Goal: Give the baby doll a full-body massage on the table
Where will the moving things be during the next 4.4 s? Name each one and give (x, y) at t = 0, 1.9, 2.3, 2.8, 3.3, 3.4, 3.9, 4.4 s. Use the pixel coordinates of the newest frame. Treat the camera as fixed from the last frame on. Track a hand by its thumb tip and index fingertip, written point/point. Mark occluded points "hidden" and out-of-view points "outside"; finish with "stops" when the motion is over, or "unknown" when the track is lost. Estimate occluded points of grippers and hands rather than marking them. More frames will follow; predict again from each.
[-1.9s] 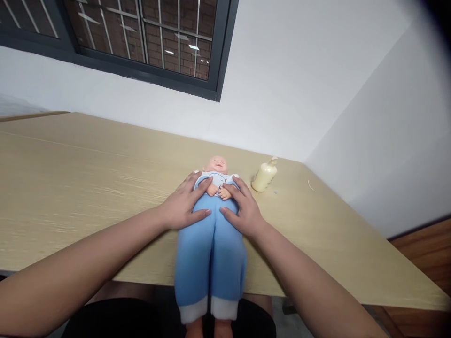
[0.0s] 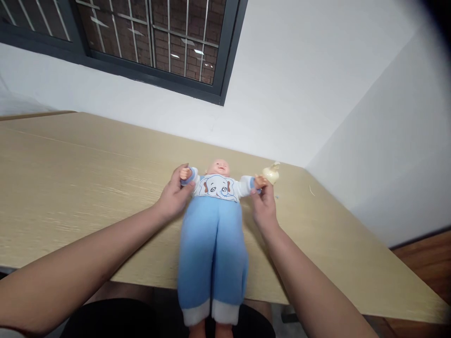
right hand: (253, 190)/(257, 178) (240, 197)/(250, 177) (225, 211)/(228, 186) (224, 211)/(227, 187) (264, 186)/(264, 180) stops

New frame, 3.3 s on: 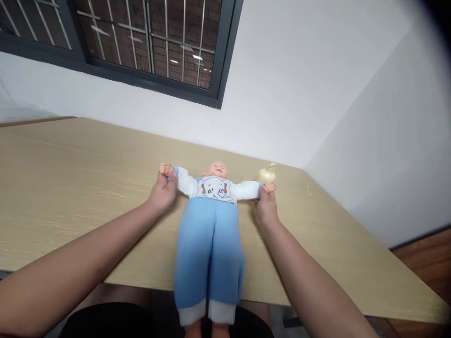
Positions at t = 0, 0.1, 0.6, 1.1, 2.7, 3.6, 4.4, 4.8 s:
left hand: (177, 174)/(173, 168) (172, 173)/(170, 172) (176, 173)/(173, 174) (164, 171)/(164, 172) (198, 227)/(214, 221) (207, 217)/(217, 200) (202, 238)/(221, 212) (201, 223)/(212, 191)

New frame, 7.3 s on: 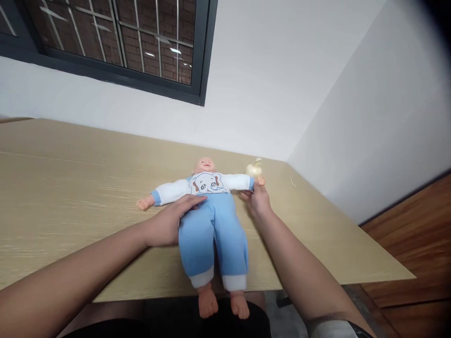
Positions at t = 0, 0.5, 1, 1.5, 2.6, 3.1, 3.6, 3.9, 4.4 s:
left hand: (195, 234)/(207, 199) (192, 223)/(204, 197) (197, 213)/(207, 203) (194, 229)/(209, 205) (196, 217)/(207, 203) (194, 230)/(208, 204) (196, 215)/(204, 196) (199, 214)/(207, 202) (193, 227)/(207, 204)
right hand: (254, 181)/(251, 179) (254, 181)/(251, 179) (216, 205)/(217, 182) (252, 181)/(250, 178) (219, 204)/(220, 182) (250, 185)/(249, 183) (234, 190)/(243, 170) (216, 206)/(218, 182) (251, 178)/(250, 175)

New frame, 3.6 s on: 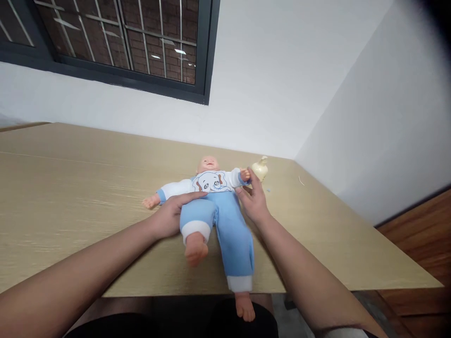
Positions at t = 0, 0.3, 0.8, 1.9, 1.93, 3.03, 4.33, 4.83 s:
baby doll in blue and white outfit: (213, 208) (214, 210) (214, 209) (213, 209) (213, 209) (212, 208) (211, 203) (206, 199)
left hand: (200, 214)/(208, 196) (203, 214)/(212, 202) (198, 226)/(212, 204) (202, 214)/(210, 203) (201, 214)/(210, 203) (198, 216)/(207, 197) (196, 214)/(208, 201) (189, 207)/(198, 196)
right hand: (238, 189)/(248, 169) (221, 205)/(222, 181) (256, 177)/(255, 174) (221, 207)/(221, 183) (222, 205)/(223, 181) (245, 183)/(252, 170) unknown

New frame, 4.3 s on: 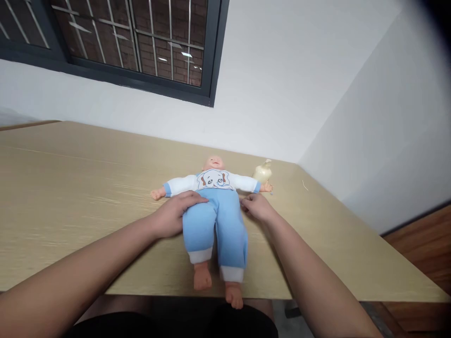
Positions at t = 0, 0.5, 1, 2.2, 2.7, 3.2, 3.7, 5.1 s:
baby doll in blue and white outfit: (214, 205) (209, 201) (203, 200) (197, 211) (194, 209) (197, 210) stops
left hand: (198, 215)/(211, 203) (192, 207)/(201, 197) (189, 211)/(198, 201) (192, 192)/(181, 181) (193, 196)/(196, 181) (193, 196)/(185, 174) (192, 194)/(173, 176) (193, 194)/(165, 172)

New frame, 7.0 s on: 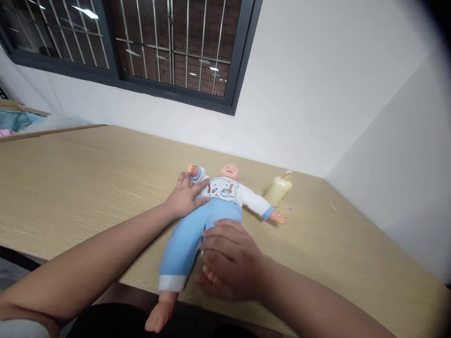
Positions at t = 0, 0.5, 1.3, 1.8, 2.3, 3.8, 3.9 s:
left hand: (209, 198)/(206, 180) (209, 199)/(209, 184) (209, 198)/(202, 182) (211, 200)/(212, 186) (208, 195)/(198, 181) (207, 196)/(195, 176) (207, 196)/(198, 176)
right hand: (197, 277)/(204, 265) (200, 257)/(204, 244) (186, 305)/(200, 289) (205, 247)/(208, 236) outside/(192, 303) (178, 325)/(192, 300) (179, 322)/(194, 297)

